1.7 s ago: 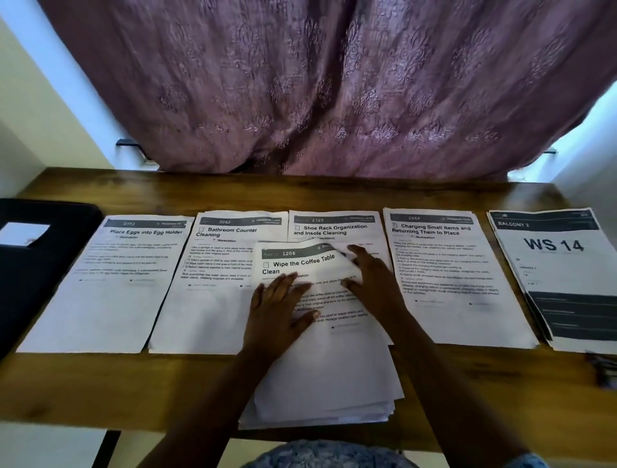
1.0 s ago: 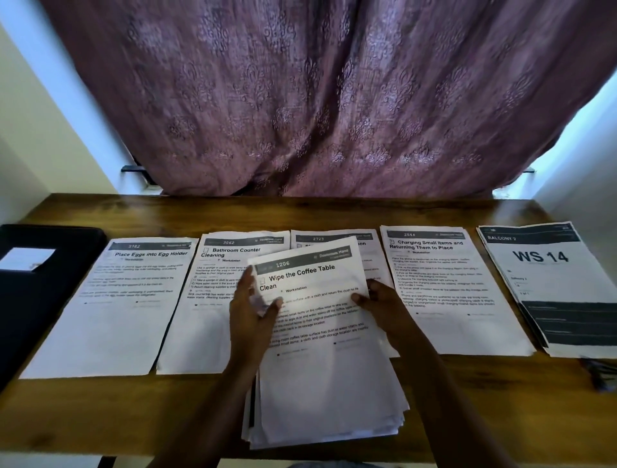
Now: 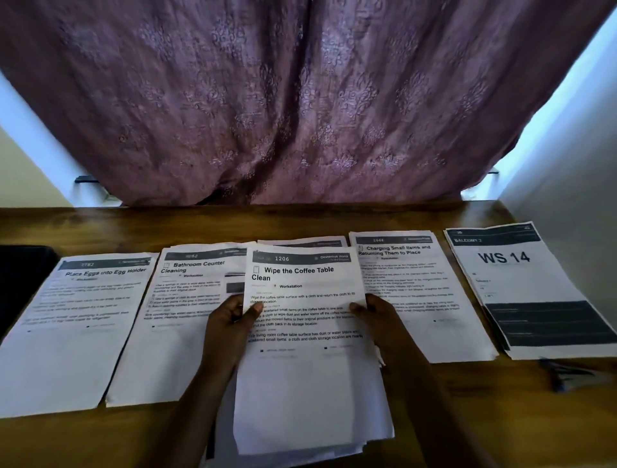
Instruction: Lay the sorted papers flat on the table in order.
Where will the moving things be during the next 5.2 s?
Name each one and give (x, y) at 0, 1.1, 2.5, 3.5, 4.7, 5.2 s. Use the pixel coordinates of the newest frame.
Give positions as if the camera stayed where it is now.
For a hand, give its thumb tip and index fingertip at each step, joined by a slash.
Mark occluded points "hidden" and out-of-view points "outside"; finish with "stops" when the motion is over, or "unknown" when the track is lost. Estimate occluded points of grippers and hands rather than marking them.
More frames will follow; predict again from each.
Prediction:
"Wipe the Coffee Table Clean" sheet: (308, 343) (348, 324) (353, 269) (299, 254) stops
stack of printed papers: (289, 457) (260, 372) (240, 360) (258, 349) (304, 337) (304, 337)
"Placemat Placement" sheet: hidden (252, 365) (240, 353) (263, 344) (324, 277) (94, 306)
left hand: (261, 306)/(263, 297) (264, 302)/(231, 264) (193, 325)/(200, 301) (222, 299)/(238, 276) (269, 298)/(242, 265) (9, 321)/outside
right hand: (347, 305)/(345, 295) (388, 295)/(381, 288) (388, 261)/(383, 253) (335, 269)/(309, 276) (363, 252)/(363, 249) (136, 284)/(139, 288)

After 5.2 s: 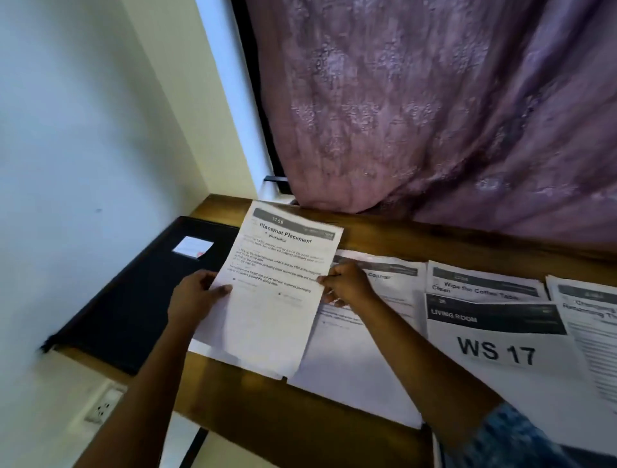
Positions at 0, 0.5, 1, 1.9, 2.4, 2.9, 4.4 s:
"Placemat Placement" sheet: (272, 288) (259, 305) (256, 299) stops
"WS 17" Living Room sheet: (511, 376) (511, 376) (511, 376) outside outside outside outside
"Close Mirror Cabinet" sheet: hidden hidden hidden hidden (484, 381) (484, 381) (538, 365)
left hand: (230, 285)/(222, 280) (269, 318)/(249, 287) (418, 339)/(403, 302) (549, 350)/(509, 305) outside outside (498, 337)/(456, 287)
right hand: (318, 280)/(323, 284) (287, 305)/(295, 283) (465, 331)/(473, 307) outside outside outside (595, 313)/outside

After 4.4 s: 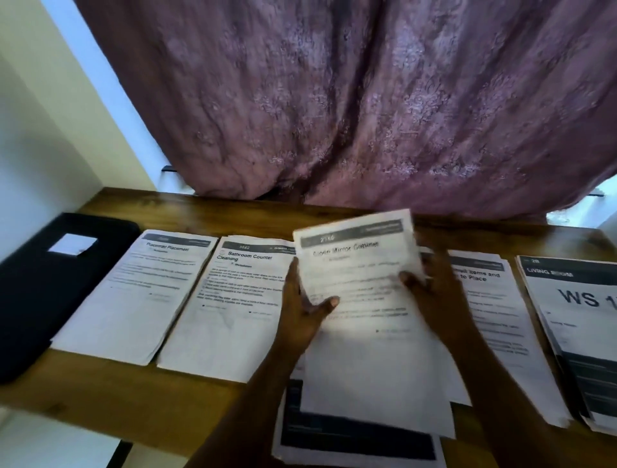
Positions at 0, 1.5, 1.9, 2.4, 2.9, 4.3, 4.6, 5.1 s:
"Close Mirror Cabinet" sheet: (368, 318) (144, 289) stops
"WS 16" Living Room sheet: (352, 436) (352, 436) (352, 436) (375, 349) (611, 334) outside stops
"WS 15" Balcony sheet: hidden hidden hidden hidden (391, 359) (391, 359) (363, 374) (473, 318)
left hand: (336, 299)/(305, 260) (199, 267)/(190, 253) (323, 329)/(324, 301) (342, 320)/(322, 275) (530, 296)/(512, 262) (346, 334)/(332, 312) (354, 341)/(336, 314) (388, 295)/(374, 262)
right hand: (398, 270)/(415, 235) (246, 270)/(248, 259) (368, 316)/(386, 285) (406, 305)/(430, 274) outside (388, 318)/(380, 305) (369, 318)/(377, 295) (497, 278)/(513, 264)

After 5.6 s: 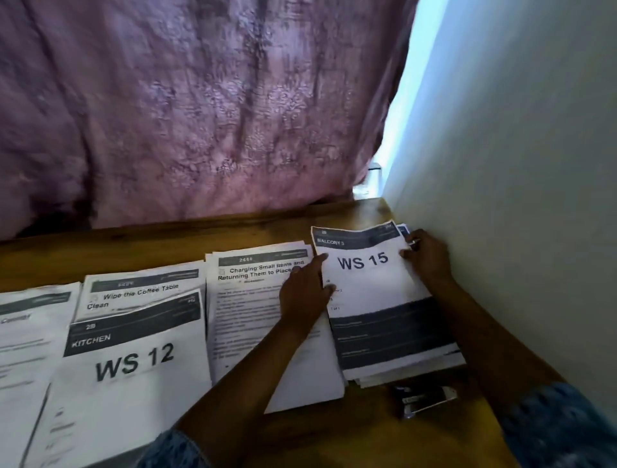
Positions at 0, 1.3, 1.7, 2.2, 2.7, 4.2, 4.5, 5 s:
"WS 12" Kitchen sheet: (130, 396) (130, 396) (140, 417) (136, 385) (336, 298) (382, 292) stops
"Wipe the TV Stand Clean" sheet: hidden hidden hidden (104, 432) (104, 432) (104, 432) (104, 432) (90, 439)
left hand: (336, 282)/(324, 251) (141, 369)/(131, 342) (121, 385)/(116, 362) (95, 364)/(49, 330) (289, 288)/(270, 256) (156, 366)/(152, 346) (150, 379)/(153, 352) (129, 375)/(123, 341)
right hand: (401, 256)/(407, 247) (199, 340)/(202, 309) (176, 350)/(188, 300) (192, 316)/(211, 279) (365, 250)/(370, 242) (196, 343)/(198, 323) (193, 355)/(192, 330) (160, 358)/(184, 306)

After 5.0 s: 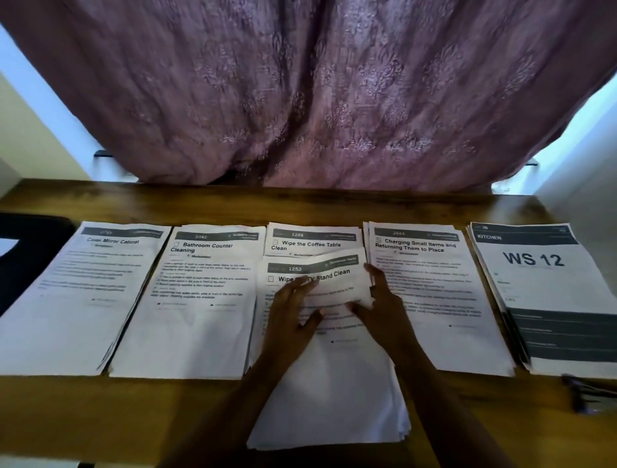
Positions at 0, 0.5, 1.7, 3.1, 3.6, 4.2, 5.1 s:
"Wipe the TV Stand Clean" sheet: (326, 343) (234, 285) (169, 299) (169, 299) hidden hidden hidden
"Bedside Table Cleaning" sheet: hidden (249, 369) (249, 369) (297, 295) (185, 295) stops
left hand: (325, 306)/(314, 279) (202, 267)/(186, 239) (251, 301)/(248, 274) (256, 283)/(240, 254) (151, 279)/(135, 257) (230, 294)/(224, 268) (297, 315)/(294, 290)
right hand: (346, 300)/(367, 261) (295, 245)/(304, 225) (300, 286)/(301, 274) (356, 254)/(384, 220) (227, 266)/(236, 234) (261, 283)/(264, 270) (339, 297)/(352, 273)

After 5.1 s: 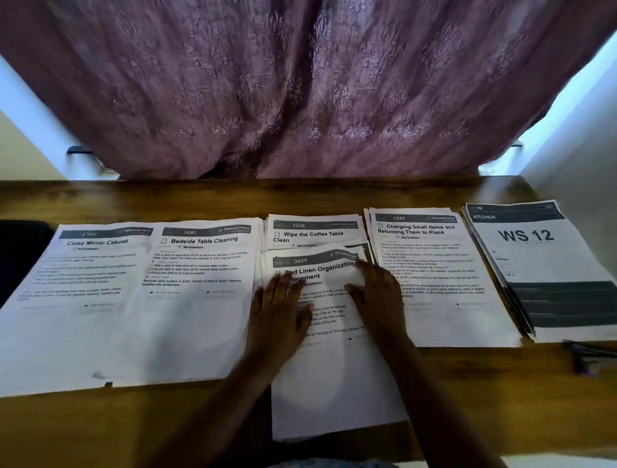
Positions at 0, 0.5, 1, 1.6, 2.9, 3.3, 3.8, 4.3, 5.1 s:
stack of printed papers: (330, 343) (330, 343) (340, 332) (316, 337) (194, 366) stops
"Bed Linen Organization and Placement" sheet: (330, 338) (339, 335) (339, 332) (316, 335) (237, 331) (326, 282) stops
left hand: (308, 306)/(301, 281) (310, 305)/(301, 281) (308, 306)/(300, 282) (263, 303)/(256, 270) (185, 314)/(165, 283) (296, 309)/(291, 270) (301, 308)/(296, 267) (189, 325)/(184, 301) (186, 344)/(185, 325)
right hand: (347, 284)/(358, 260) (339, 273)/(353, 234) (321, 267)/(322, 242) (320, 254)/(303, 239) (275, 274)/(284, 272) (366, 237)/(369, 232) (325, 274)/(343, 247) (267, 295)/(272, 293) (202, 274)/(216, 244)

